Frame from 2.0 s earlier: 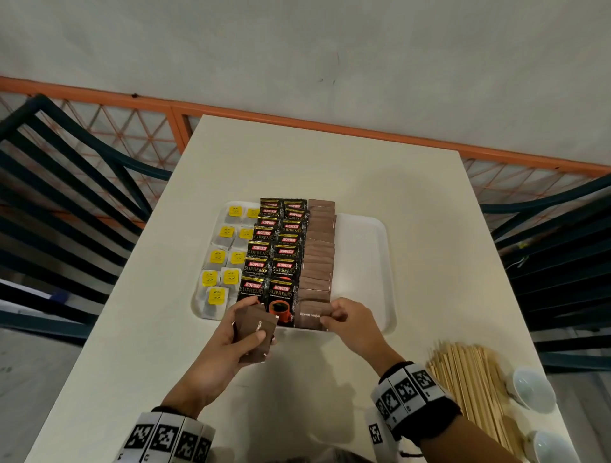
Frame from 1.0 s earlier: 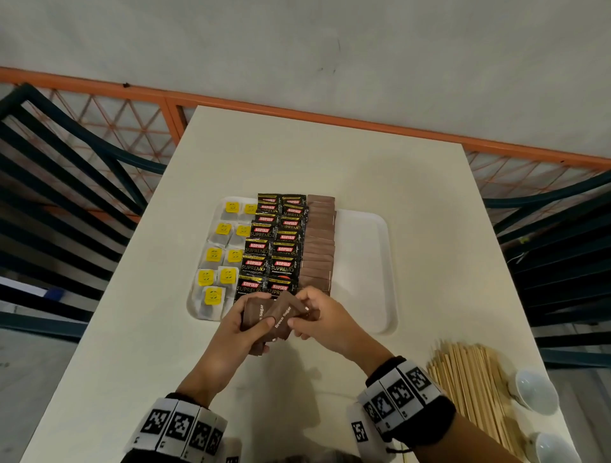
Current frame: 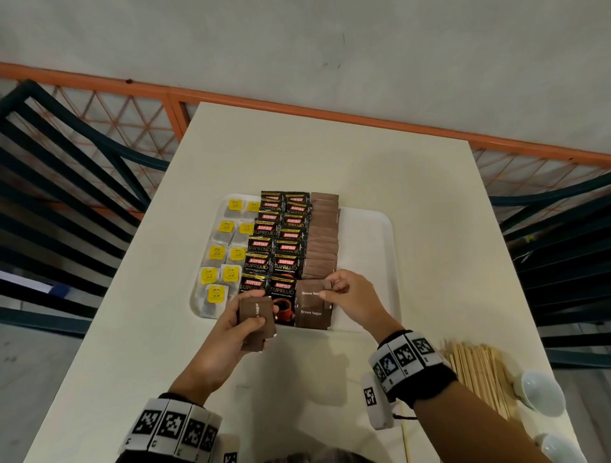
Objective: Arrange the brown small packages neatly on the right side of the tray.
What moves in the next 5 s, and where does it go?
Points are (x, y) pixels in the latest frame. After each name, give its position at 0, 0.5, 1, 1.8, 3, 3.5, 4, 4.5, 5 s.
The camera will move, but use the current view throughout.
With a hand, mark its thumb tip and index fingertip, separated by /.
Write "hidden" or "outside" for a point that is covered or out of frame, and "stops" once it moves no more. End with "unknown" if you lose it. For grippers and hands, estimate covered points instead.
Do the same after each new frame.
brown sugar packet: hidden hidden (281, 302) (292, 288) (317, 273) stops
brown sugar packet: hidden hidden hidden hidden hidden (292, 291) (354, 252) (346, 233) (349, 227)
brown sugar packet: (257, 320) (267, 316) (264, 313) (267, 298) (267, 299) (277, 290) (297, 273) (317, 250) (314, 232)
left hand: (263, 321)/(268, 294) (272, 320)/(274, 290) (280, 309)/(277, 286) (286, 291)/(285, 286) (271, 293)/(275, 271) (281, 272)/(293, 270) (289, 270)/(291, 260) (308, 243)/(314, 233) (301, 235)/(311, 224)
right hand: (318, 291)/(324, 284) (322, 287)/(336, 278) (291, 301)/(294, 297) (292, 277)/(300, 260) (317, 269)/(323, 257) (300, 282)/(301, 274) (359, 257)/(351, 247) (354, 235)/(350, 235) (355, 231)/(352, 232)

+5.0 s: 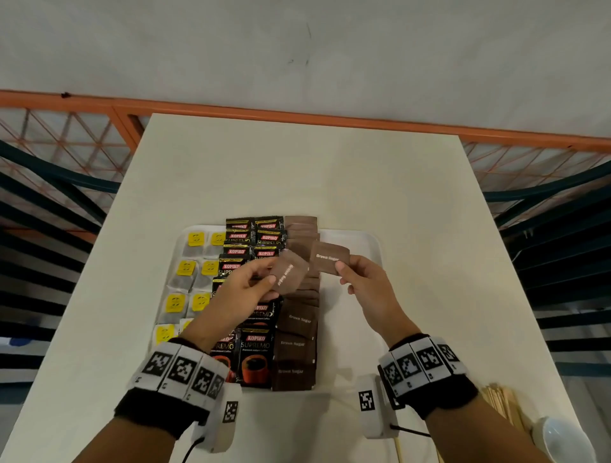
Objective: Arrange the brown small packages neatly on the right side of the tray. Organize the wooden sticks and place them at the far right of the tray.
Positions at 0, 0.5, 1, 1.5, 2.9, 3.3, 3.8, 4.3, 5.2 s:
brown sugar packet: (330, 259) (299, 296) stops
brown sugar packet: (287, 272) (259, 275) (280, 282) (296, 267) (302, 278) stops
bundle of wooden sticks: (502, 406) (502, 406) (502, 406) (502, 406) (457, 424) (444, 426) (423, 438) (412, 447) (402, 431)
left hand: (273, 276)/(283, 262) (255, 268)/(266, 263) (277, 290)/(271, 285) (244, 269)/(261, 265) outside outside outside/(453, 418) outside/(466, 403) (409, 458)/(426, 434)
right hand: (337, 263)/(334, 264) (307, 294)/(324, 288) (292, 278)/(291, 269) (307, 265)/(309, 260) (470, 448)/(506, 426) (465, 453)/(485, 418) (479, 451)/(507, 431) outside/(456, 428) outside/(430, 446)

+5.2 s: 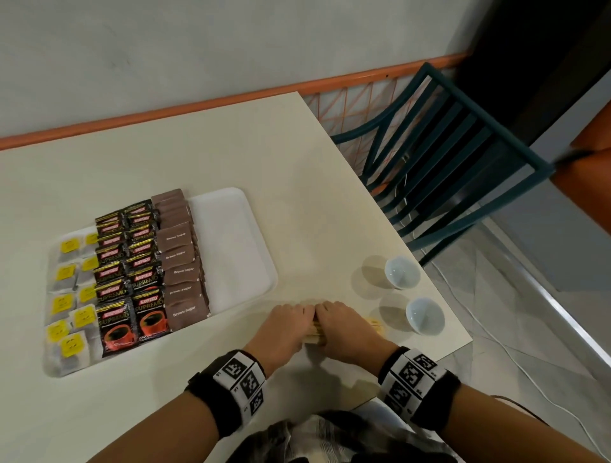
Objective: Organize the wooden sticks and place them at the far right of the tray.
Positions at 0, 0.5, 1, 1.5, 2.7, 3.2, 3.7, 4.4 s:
bundle of wooden sticks: (316, 330) (288, 326) (290, 284) (287, 287) hidden (315, 277) (298, 282) (191, 274)
single wooden stick: hidden hidden (278, 333) (278, 333) (278, 333) (272, 329) (243, 282) (100, 345)
left hand: (297, 331)/(309, 311) (283, 333)/(288, 307) (271, 294)/(270, 268) (267, 279)/(274, 283) (310, 283)/(315, 265) (279, 334)/(282, 333) (245, 291)/(247, 285) (156, 290)/(173, 276)
right hand: (313, 339)/(314, 318) (285, 333)/(284, 310) (284, 304)/(282, 286) (273, 304)/(270, 291) (282, 290)/(283, 290) (297, 284)/(305, 276) (276, 285)/(283, 280) (180, 266)/(183, 263)

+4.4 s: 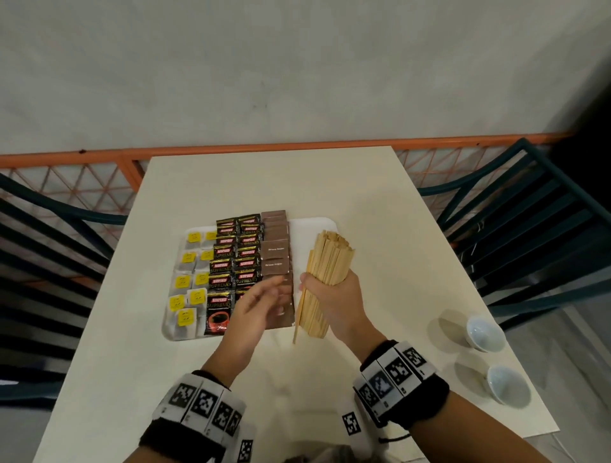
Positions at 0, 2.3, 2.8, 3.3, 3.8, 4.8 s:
bundle of wooden sticks: (324, 282) (264, 335) (289, 310) (308, 289) (325, 271) (323, 245)
left hand: (273, 289)/(287, 280) (283, 338)/(280, 321) (282, 327)/(282, 316) (294, 304)/(283, 279) (310, 269)/(320, 276) (313, 268)/(307, 271)
right hand: (300, 274)/(305, 272) (257, 320)/(238, 325) unknown

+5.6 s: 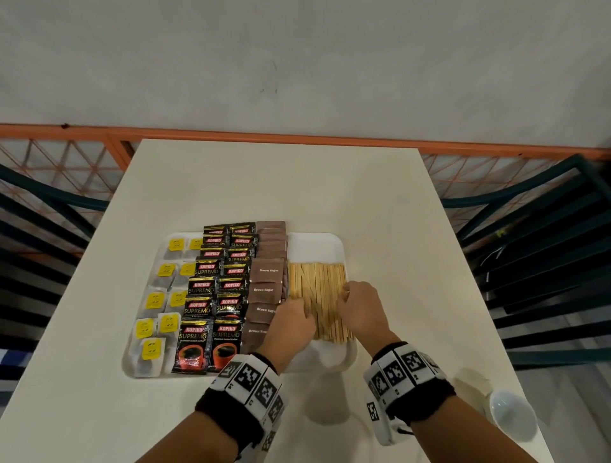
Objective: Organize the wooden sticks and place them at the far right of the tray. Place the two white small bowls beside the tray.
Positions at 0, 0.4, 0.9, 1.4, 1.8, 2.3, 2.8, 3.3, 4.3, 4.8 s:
bundle of wooden sticks: (319, 298) (318, 297) (316, 295) (284, 214) stops
white tray with packets: (243, 300) (243, 300) (243, 300) (243, 300) (247, 303) (241, 274) (231, 224) (226, 209) stops
left hand: (308, 307)/(309, 297) (327, 333)/(322, 310) (314, 361)/(322, 335) (198, 366)/(175, 342) (154, 384)/(139, 371) (151, 345)/(140, 332) (156, 282)/(144, 264) (156, 261)/(145, 244) (384, 403)/(398, 397) (520, 446)/(542, 393)
right hand: (344, 294)/(341, 297) (328, 339)/(337, 296) (331, 351)/(338, 321) (336, 373)/(360, 334) (334, 375)/(349, 362) (319, 334)/(337, 318) (303, 274)/(316, 256) (294, 254)/(308, 238) outside/(465, 462) outside/(532, 450)

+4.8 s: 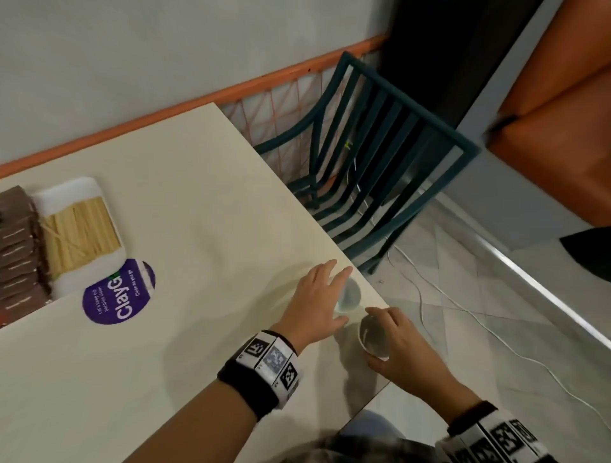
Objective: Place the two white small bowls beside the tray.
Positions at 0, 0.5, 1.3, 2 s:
small white bowl: (346, 295) (301, 280) (138, 232) (137, 219)
small white bowl: (375, 336) (348, 261) (158, 194) (131, 192)
left hand: (350, 313)/(351, 264) (315, 290)/(300, 249) (155, 239)/(115, 216) (150, 215)/(114, 206)
right hand: (357, 357)/(363, 310) (333, 284)/(327, 237) (147, 206)/(138, 173) (122, 205)/(114, 171)

